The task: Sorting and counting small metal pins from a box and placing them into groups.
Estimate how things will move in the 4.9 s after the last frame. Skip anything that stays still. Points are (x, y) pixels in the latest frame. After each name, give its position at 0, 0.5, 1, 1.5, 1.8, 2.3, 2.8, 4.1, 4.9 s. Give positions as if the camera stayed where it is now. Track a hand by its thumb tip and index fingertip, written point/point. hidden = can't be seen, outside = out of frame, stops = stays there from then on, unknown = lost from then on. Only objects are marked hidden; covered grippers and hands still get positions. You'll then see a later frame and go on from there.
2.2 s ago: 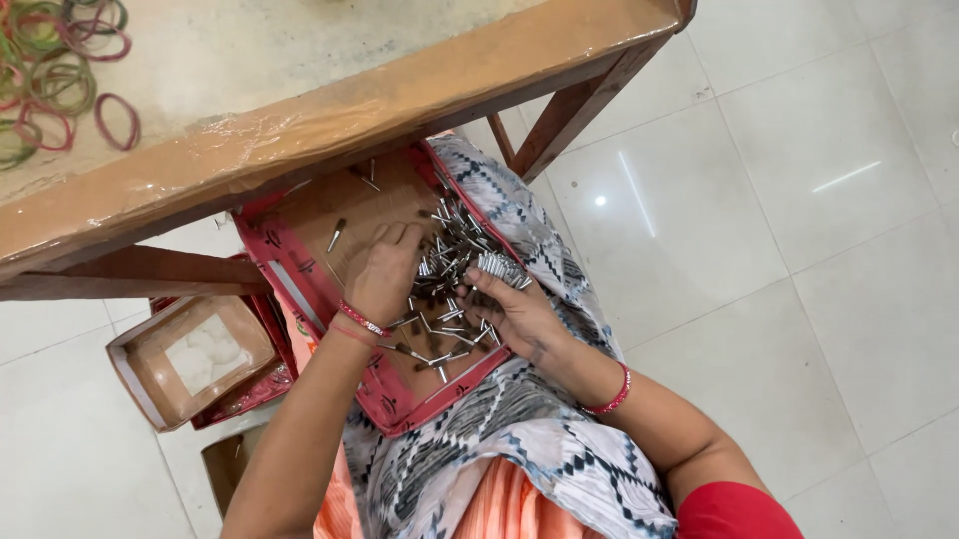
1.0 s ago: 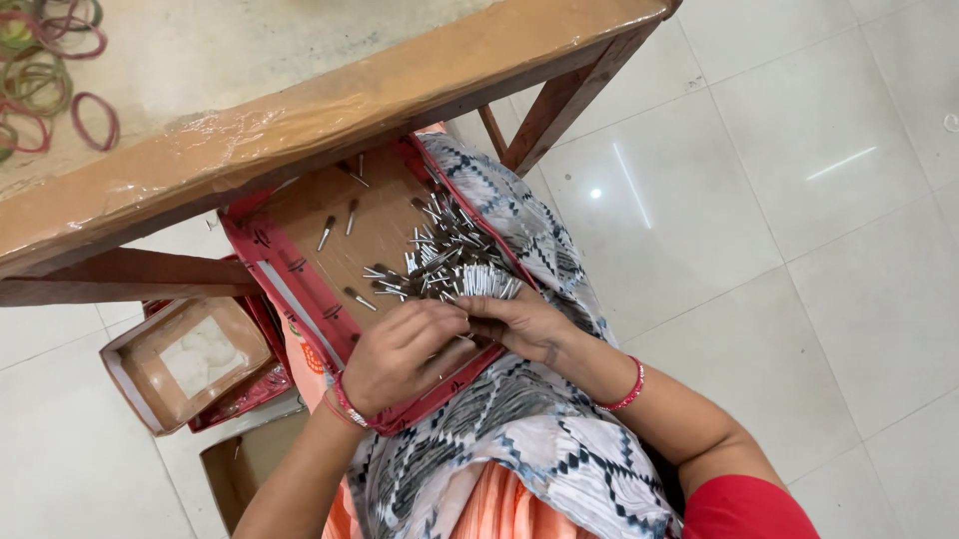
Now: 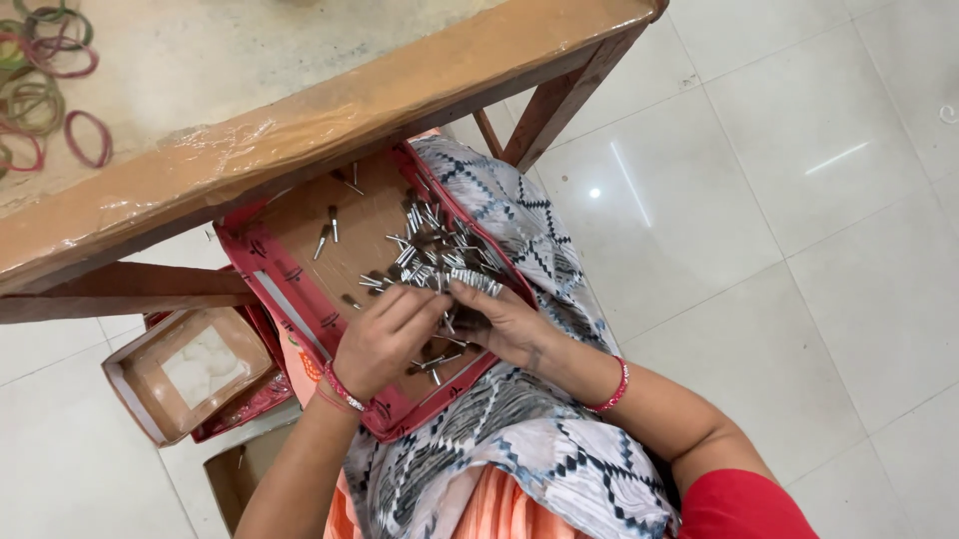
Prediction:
bundle of metal pins: (474, 289) (469, 271) (466, 267) (449, 281) (464, 254) (454, 278) (450, 286) (448, 293) (449, 304)
left hand: (430, 320)/(441, 293) (392, 311)/(394, 287) (448, 325)/(415, 289) (404, 287)/(401, 275) (448, 314)/(411, 291) (399, 297)/(397, 279) (406, 315)/(393, 288) (399, 299)/(392, 281) (449, 349)/(449, 275)
right hand: (461, 285)/(448, 284) (445, 283)/(439, 264) (444, 276)/(429, 277) (425, 300)/(415, 279) (445, 264)/(433, 264) (428, 302)/(420, 280) (426, 311)/(412, 286) (429, 317)/(418, 300) (431, 323)/(418, 299)

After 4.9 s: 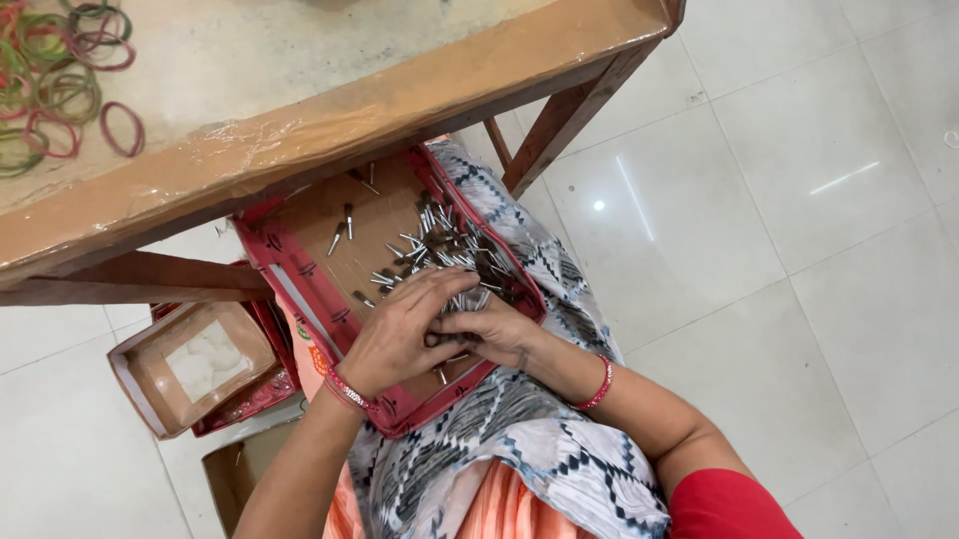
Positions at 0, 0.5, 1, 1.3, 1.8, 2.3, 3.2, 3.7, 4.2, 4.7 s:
bundle of metal pins: (465, 302) (460, 301) (462, 298) (468, 285) (479, 274) (490, 275) (494, 277) (484, 275) (475, 273) (494, 269)
left hand: (464, 346)/(469, 272) (472, 355)/(463, 262) (352, 241)/(343, 231) (349, 214)/(332, 210) (451, 290)/(453, 275) (374, 211)/(368, 195) (415, 237)/(418, 220) (406, 278)/(398, 257) (437, 297)/(434, 268) (415, 291)/(407, 277)
right hand: (445, 321)/(433, 297) (441, 324)/(427, 292) (439, 322)/(431, 310) (448, 300)/(440, 293) (474, 274)/(458, 276) (469, 289)/(462, 277) (471, 290)/(468, 276) (460, 286)/(455, 277) (451, 285)/(450, 268) (467, 277)/(464, 266)

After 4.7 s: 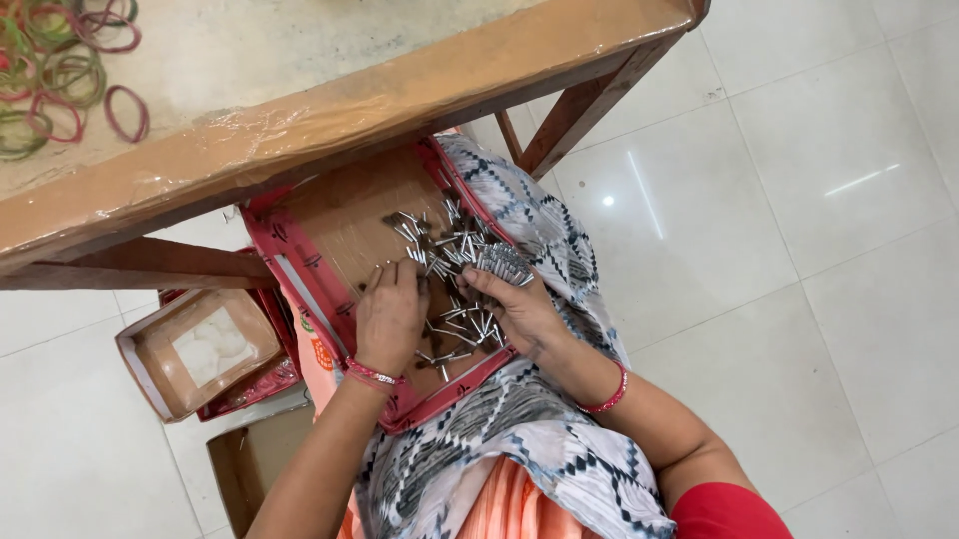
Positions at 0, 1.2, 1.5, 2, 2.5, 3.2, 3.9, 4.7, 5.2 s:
bundle of metal pins: (502, 266) (472, 289) (471, 287) (472, 291) (471, 302) (485, 272) (489, 279) (514, 248) (476, 283)
left hand: (421, 286)/(413, 272) (441, 294)/(445, 271) (424, 293)/(432, 283) (437, 305)/(439, 289) (480, 349)/(489, 274) (389, 254)/(387, 238) (370, 304)/(380, 285) (444, 282)/(460, 263) (441, 314)/(448, 292)
right hand: (474, 274)/(471, 263) (444, 317)/(440, 297) (450, 309)/(443, 286) (451, 316)/(435, 295) (446, 327)/(432, 292) (463, 286)/(463, 267) (471, 292)/(470, 273) (494, 267)/(493, 246) (466, 280)/(449, 279)

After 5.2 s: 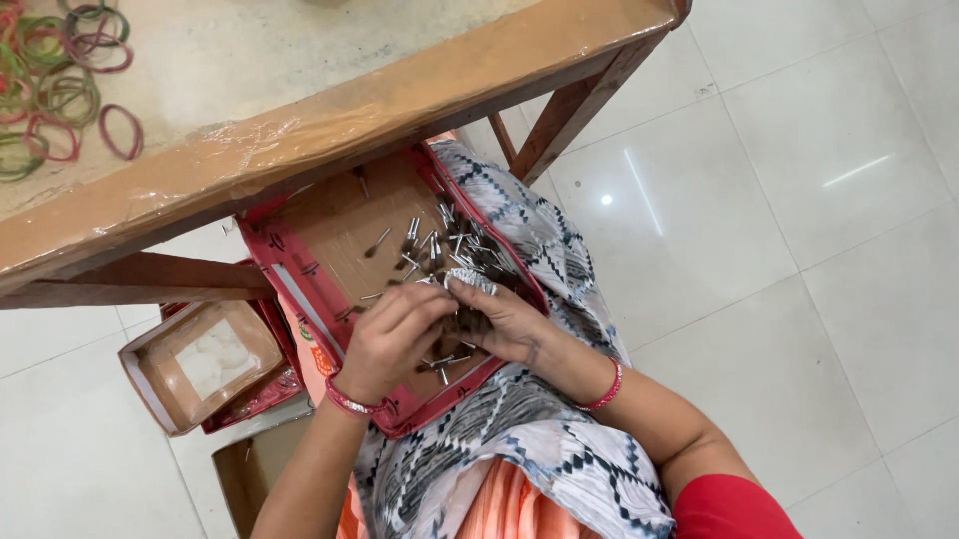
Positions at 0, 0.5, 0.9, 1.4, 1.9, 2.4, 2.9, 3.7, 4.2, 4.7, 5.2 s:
bundle of metal pins: (472, 287) (480, 265) (477, 270) (471, 291) (476, 309) (479, 297) (488, 267) (489, 270) (491, 271) (484, 265) (477, 304)
left hand: (437, 320)/(443, 298) (409, 311)/(410, 292) (418, 298)/(413, 282) (468, 337)/(454, 251) (477, 350)/(494, 290) (347, 225)/(360, 199) (416, 252)/(412, 236) (393, 257)/(379, 239) (403, 252)/(415, 210) (457, 309)/(449, 262) (475, 352)/(497, 271)
right hand: (462, 285)/(445, 285) (463, 281)/(450, 273) (459, 290)/(450, 273) (452, 313)/(444, 278) (457, 330)/(442, 292) (461, 316)/(455, 300) (465, 281)/(465, 262) (468, 282)/(463, 271) (472, 287)/(475, 253) (462, 281)/(461, 256) (453, 328)/(443, 291)

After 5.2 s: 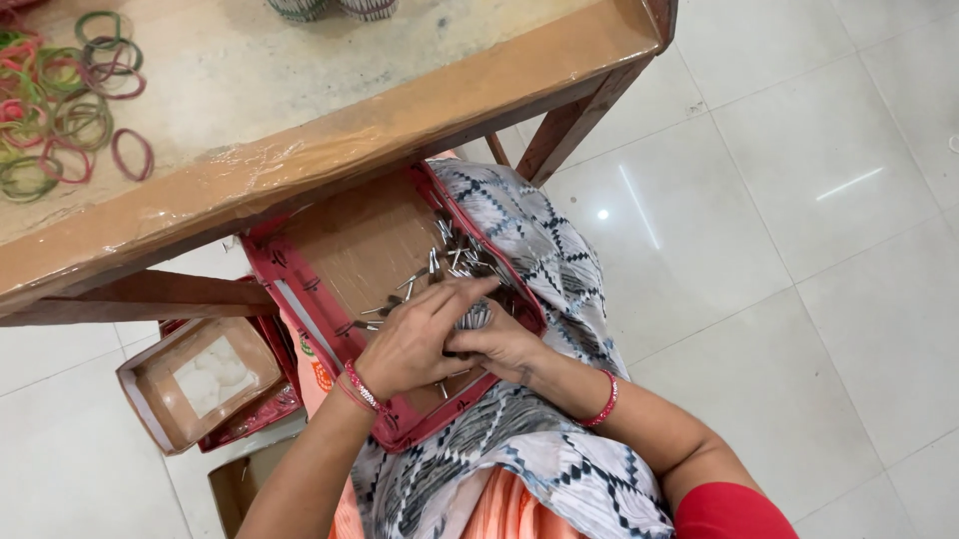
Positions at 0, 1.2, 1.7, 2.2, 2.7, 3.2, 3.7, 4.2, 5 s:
bundle of metal pins: (472, 314) (537, 245) (555, 250) (480, 295) (491, 278) (482, 290) (490, 266) (493, 265) (476, 305)
left hand: (471, 362)/(490, 282) (449, 281)/(448, 259) (477, 297)/(496, 276) (454, 343)/(468, 319) (409, 315)/(399, 309) (480, 339)/(451, 246) (468, 350)/(491, 323) (467, 325)/(454, 296) (482, 352)/(475, 271)
right hand: (449, 339)/(438, 303) (511, 259)/(511, 244) (531, 262)/(531, 246) (474, 295)/(456, 293) (471, 298)/(467, 277) (464, 312)/(461, 286) (471, 274)/(463, 278) (478, 274)/(468, 273) (458, 328)/(447, 300)

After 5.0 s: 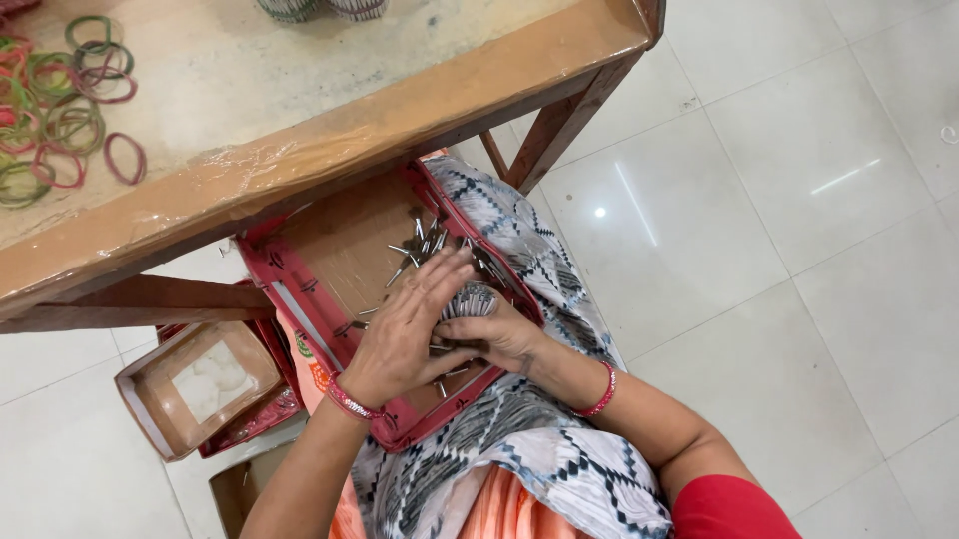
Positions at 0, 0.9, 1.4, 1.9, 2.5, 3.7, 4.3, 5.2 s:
bundle of metal pins: (469, 304) (469, 298) (463, 310) (471, 337) (492, 279) (479, 276) (479, 280) (464, 294)
left hand: (475, 350)/(466, 269) (435, 311)/(429, 284) (463, 350)/(462, 272) (481, 375)/(495, 327) (418, 259)/(419, 243) (403, 310)/(401, 294) (435, 327)/(427, 312) (462, 342)/(425, 261)
right hand: (452, 326)/(440, 299) (452, 323)/(442, 293) (446, 335)/(434, 306) (454, 359)/(441, 337) (471, 299)/(472, 286) (459, 296)/(451, 286) (455, 299)/(457, 279) (449, 321)/(441, 292)

